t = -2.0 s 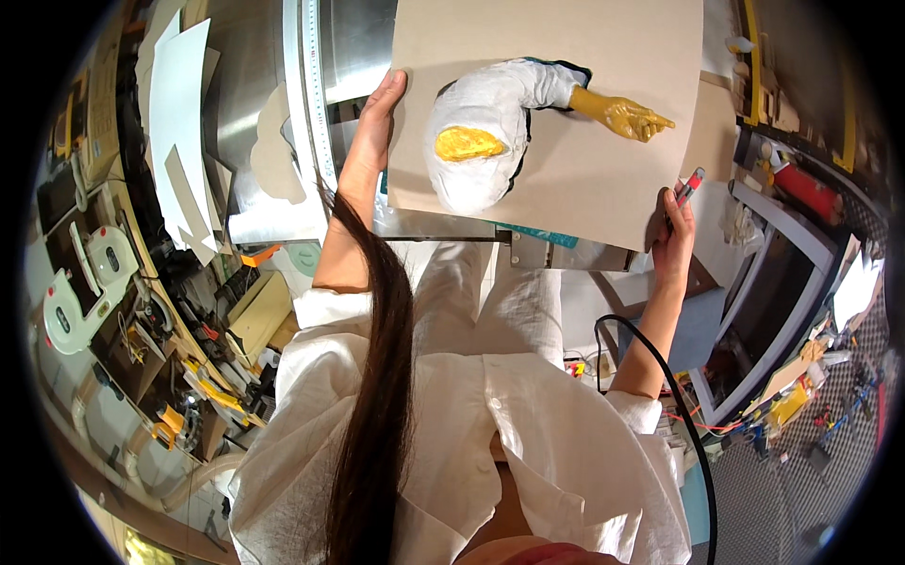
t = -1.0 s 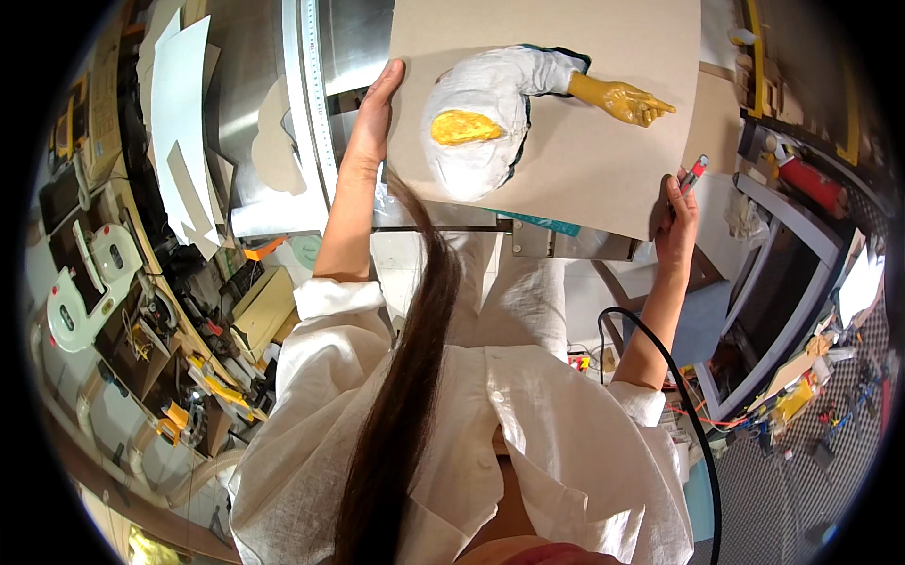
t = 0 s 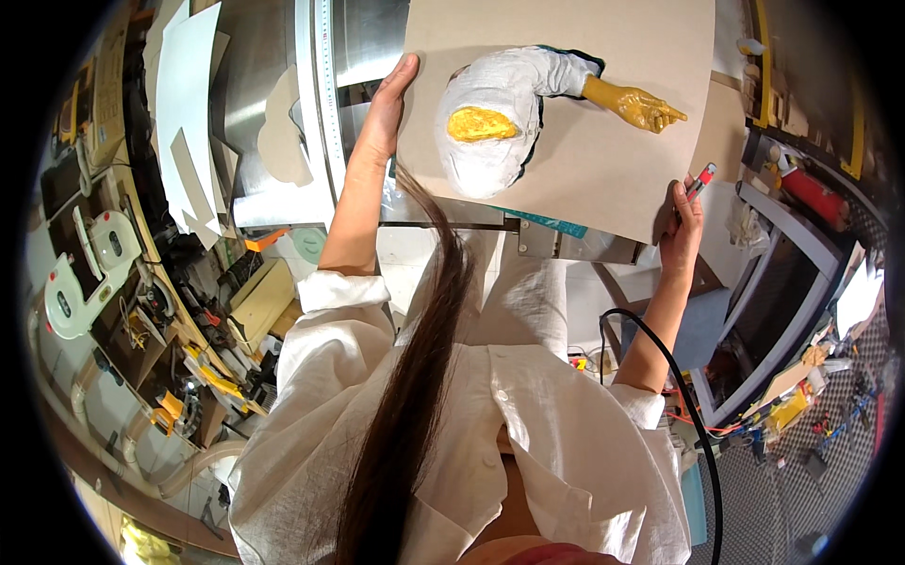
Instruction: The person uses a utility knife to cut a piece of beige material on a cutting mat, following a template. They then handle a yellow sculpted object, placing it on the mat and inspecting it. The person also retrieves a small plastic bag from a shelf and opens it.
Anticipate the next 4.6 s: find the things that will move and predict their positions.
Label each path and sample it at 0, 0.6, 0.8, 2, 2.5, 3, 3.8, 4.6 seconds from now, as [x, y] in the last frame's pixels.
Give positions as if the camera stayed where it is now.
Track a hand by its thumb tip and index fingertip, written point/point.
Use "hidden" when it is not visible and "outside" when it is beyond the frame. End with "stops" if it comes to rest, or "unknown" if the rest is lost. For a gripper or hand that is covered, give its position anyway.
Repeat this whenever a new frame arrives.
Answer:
beige cardboard sheet with cut-out hole: [561, 109] [562, 105] [565, 103] [565, 64] [576, 95] [561, 97] [556, 101] [560, 104]
red and silver utility knife: [699, 184] [696, 179] [699, 183] [700, 187] [683, 179] stops
left hand: [410, 59]/[419, 54] [419, 56]/[430, 51] [416, 57]/[434, 51] [440, 57]/[449, 46] [513, 165]/[443, 70] [474, 153]/[428, 93] [413, 134]/[404, 116] [421, 135]/[413, 105]
right hand: [679, 184]/[677, 173] [677, 182]/[676, 170] [682, 182]/[681, 173] [684, 182]/[685, 178] [657, 179]/[668, 189] [653, 176]/[664, 190] [655, 177]/[665, 189] [663, 181]/[665, 183]

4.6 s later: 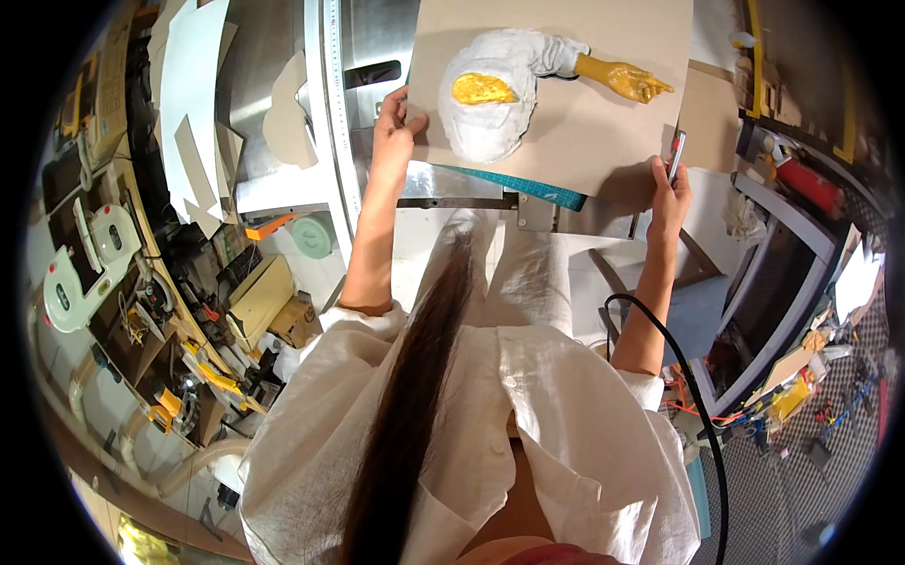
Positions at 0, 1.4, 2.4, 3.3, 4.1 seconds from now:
beige cardboard sheet with cut-out hole: [554, 85] [570, 59] [578, 54] [548, 51] [539, 74]
red and silver utility knife: [676, 157] [679, 166] [689, 163] [729, 175] [591, 144]
left hand: [423, 115]/[414, 88] [430, 118]/[432, 87] [433, 117]/[434, 85] [435, 118]/[436, 85] [489, 160]/[440, 87]
right hand: [657, 158]/[658, 161] [675, 160]/[677, 169] [685, 162]/[684, 168] [715, 161]/[715, 168] [588, 116]/[587, 112]

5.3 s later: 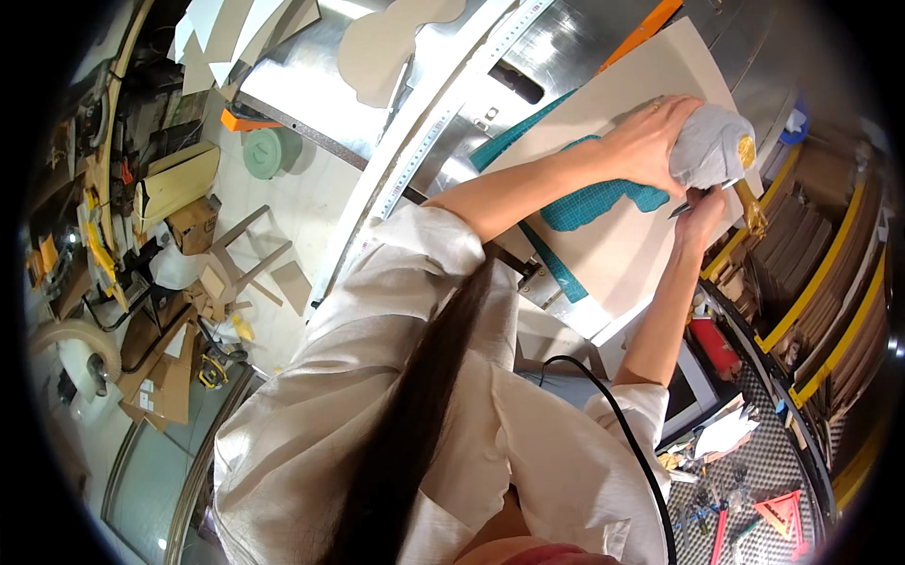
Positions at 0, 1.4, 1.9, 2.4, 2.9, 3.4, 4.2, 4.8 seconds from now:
white and gold figure sculpture with pointing arm: [710, 147] [694, 139] stops
red and silver utility knife: [700, 198] [649, 222] [651, 219] [579, 223] [558, 225] [551, 235] [544, 239] [558, 249]
silver pen: hidden [565, 215] [525, 145] stops
left hand: [684, 188]/[698, 104] [564, 223]/[554, 220] [520, 163]/[513, 143] [530, 173]/[518, 144] stops
right hand: [712, 175]/[708, 175] [562, 235]/[574, 215] [639, 236]/[654, 232] [571, 205]/[578, 200] [560, 208]/[570, 201] [548, 222]/[549, 205] [532, 235]/[537, 219] [553, 241]/[554, 234]

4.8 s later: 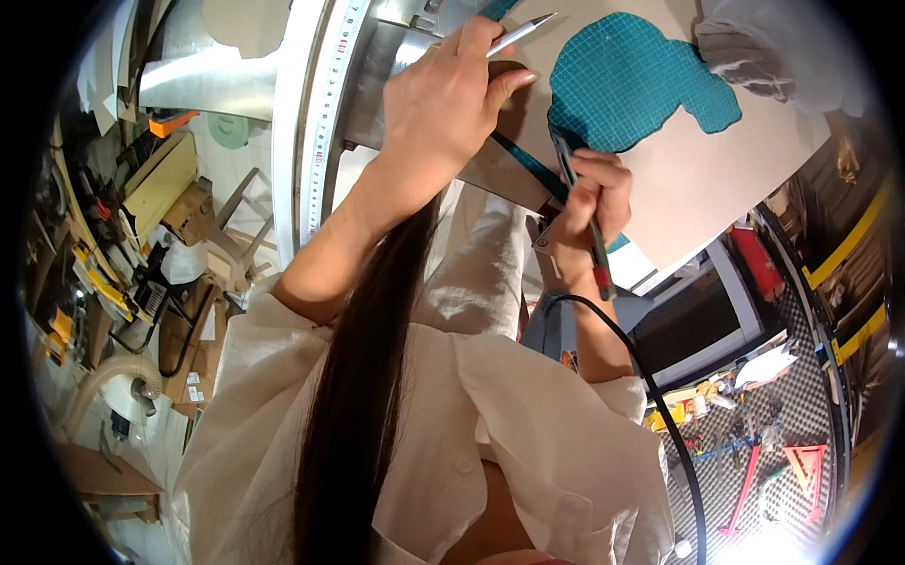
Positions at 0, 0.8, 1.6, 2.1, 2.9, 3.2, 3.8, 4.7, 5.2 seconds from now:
white and gold figure sculpture with pointing arm: [775, 49] [775, 49] [775, 49] [775, 49] [759, 47] [681, 114] [702, 105] [679, 124] [679, 124]
red and silver utility knife: [584, 215] [614, 180] [412, 28] hidden hidden hidden hidden hidden hidden
silver pen: [518, 34] [220, 32] outside [223, 12] stops
left hand: [529, 79]/[494, 40] [254, 34]/[229, 24] [247, 13]/outside outside [775, 76]/outside [673, 168]/[654, 23] [669, 171]/[638, 23] [351, 278]/[357, 267] [560, 343]/[567, 334]
right hand: [576, 184]/[577, 173] [573, 141]/[594, 145] [385, 66]/[432, 35] [562, 155]/[600, 131] [635, 171]/[699, 156] [634, 171]/[695, 156] [642, 163]/[707, 150] [581, 369]/[592, 379] [580, 380]/[581, 380]

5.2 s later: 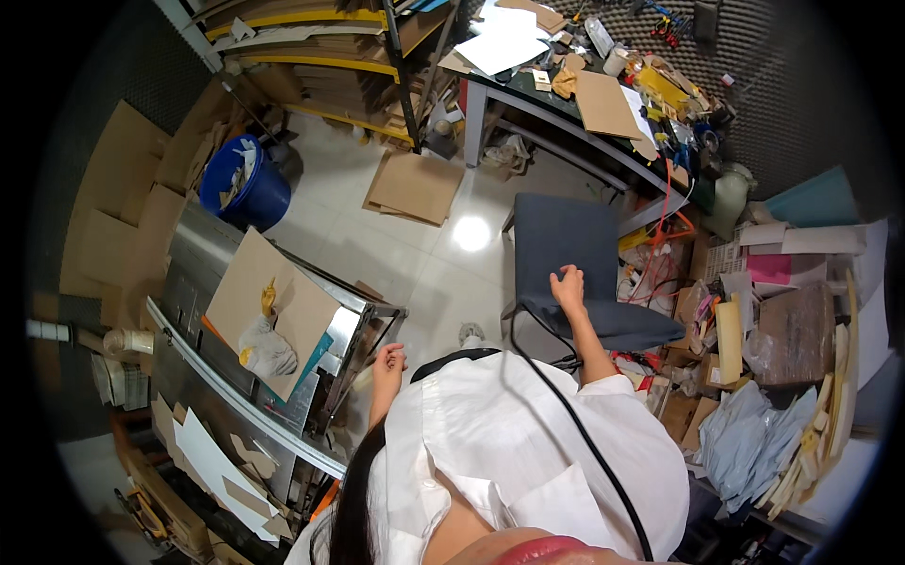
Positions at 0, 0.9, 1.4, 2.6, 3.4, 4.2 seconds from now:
yellow rock-like sculpted piece: [566, 82] [566, 82] [570, 102] [314, 321] [298, 321] [304, 318]
left hand: [401, 354]/[400, 348] [394, 261]/[394, 257] [419, 246]/[416, 246] [321, 329]/[314, 332] [301, 335]/[299, 343] [312, 336]/[312, 340]
right hand: [552, 276]/[563, 270] [567, 105]/[591, 108] [565, 91]/[585, 99] [306, 298]/[317, 307] [299, 315]/[316, 302] [310, 317]/[319, 298]

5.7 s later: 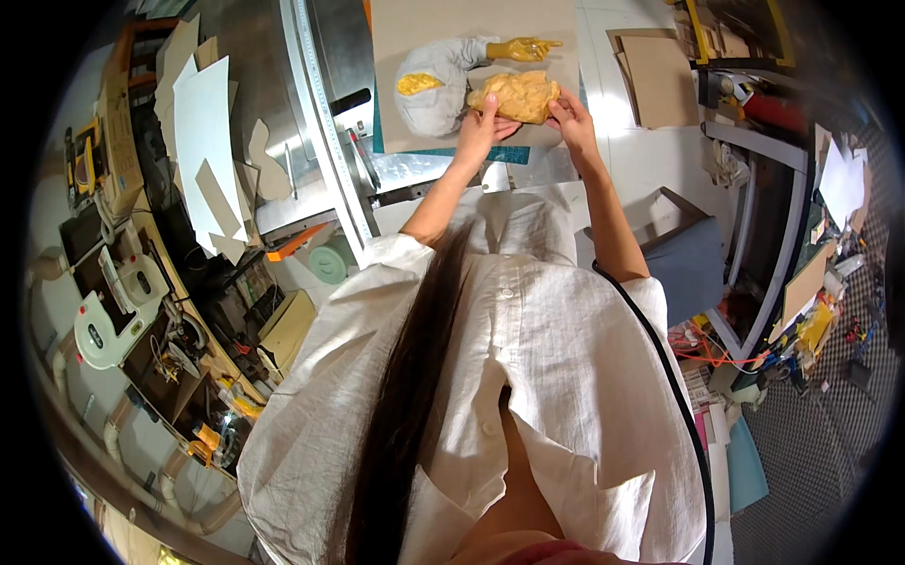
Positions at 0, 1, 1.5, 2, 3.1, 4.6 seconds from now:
left hand: [491, 94]/[504, 104] [497, 105]/[518, 114] [502, 114]/[498, 124] [552, 139]/[553, 140] [499, 127]/[484, 122] [503, 131]/[485, 121]
right hand: [551, 102]/[553, 89] [548, 99]/[549, 97] [517, 95]/[532, 86] [528, 116]/[534, 79] [540, 105]/[555, 86] [550, 103]/[551, 90]

